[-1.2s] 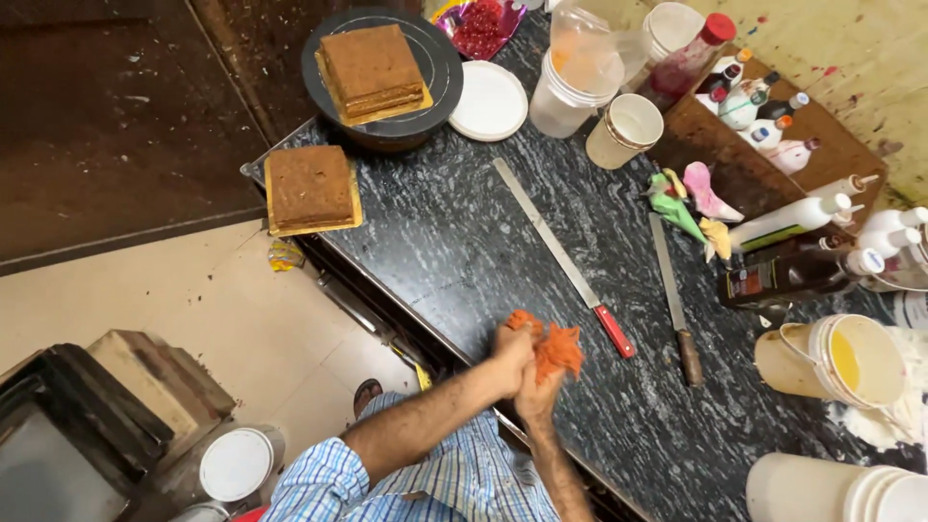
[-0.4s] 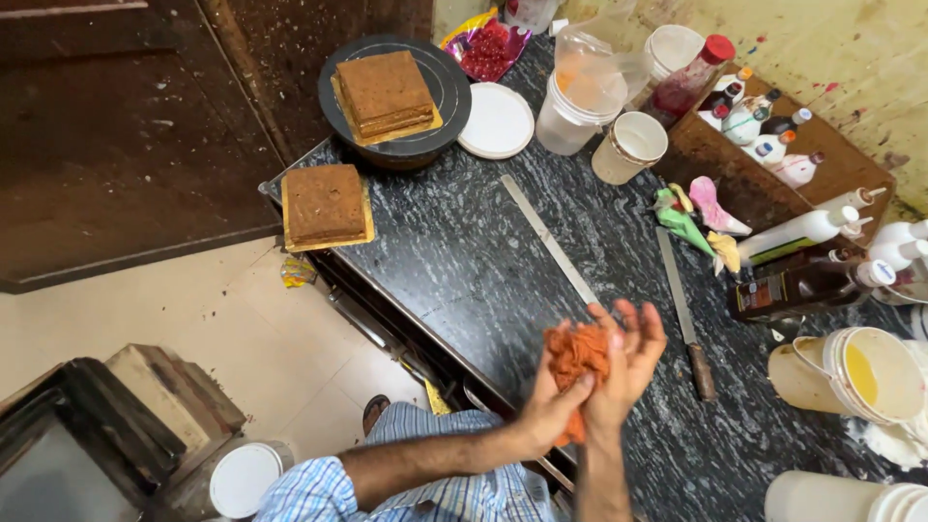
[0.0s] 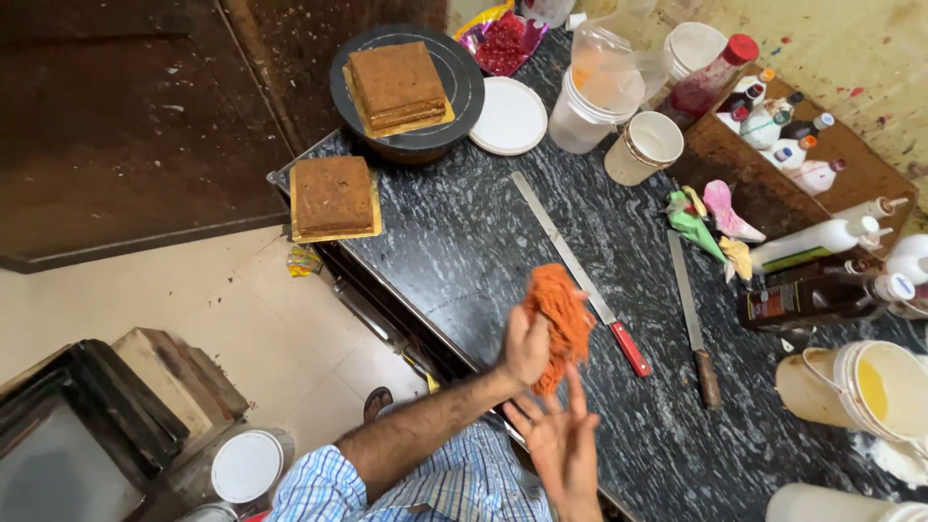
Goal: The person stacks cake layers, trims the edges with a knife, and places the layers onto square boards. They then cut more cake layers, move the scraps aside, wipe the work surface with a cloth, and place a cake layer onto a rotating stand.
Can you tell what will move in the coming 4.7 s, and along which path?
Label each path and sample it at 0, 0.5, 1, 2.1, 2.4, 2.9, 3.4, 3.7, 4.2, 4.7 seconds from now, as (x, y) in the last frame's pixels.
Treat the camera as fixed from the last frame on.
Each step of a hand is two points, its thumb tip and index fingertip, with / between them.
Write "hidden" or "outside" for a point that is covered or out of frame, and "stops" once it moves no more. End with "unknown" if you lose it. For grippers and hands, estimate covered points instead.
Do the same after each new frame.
orange cloth: (560, 319) (579, 369) (550, 391) (559, 406) (570, 405) (589, 410) (608, 445) (608, 445) (608, 445) (656, 464)
round dark rotating cake stand: (406, 90) (406, 90) (406, 90) (410, 127) (490, 229) (523, 299) (530, 307) (533, 303) (526, 303) (564, 327)
square brown cake on gold board: (397, 86) (397, 86) (397, 86) (396, 138) (476, 240) (507, 304) (525, 307) (531, 303) (526, 303) (560, 326)
left hand: (555, 304)/(580, 299) (575, 360)/(581, 355) (551, 362)/(561, 368) (386, 227)/(336, 198) (446, 315)/(401, 279) (453, 356)/(421, 289) (491, 359)/(476, 295) (490, 361)/(479, 297) (484, 355)/(476, 288) (454, 384)/(451, 344)
right hand: (599, 418)/(565, 363) (568, 366)/(575, 360) (547, 394)/(577, 372) (550, 397)/(567, 393) (558, 401)/(569, 389) (576, 415)/(605, 406) (550, 392)/(588, 378) (548, 365)/(588, 352) (561, 373)/(617, 361) (673, 481)/(666, 472)

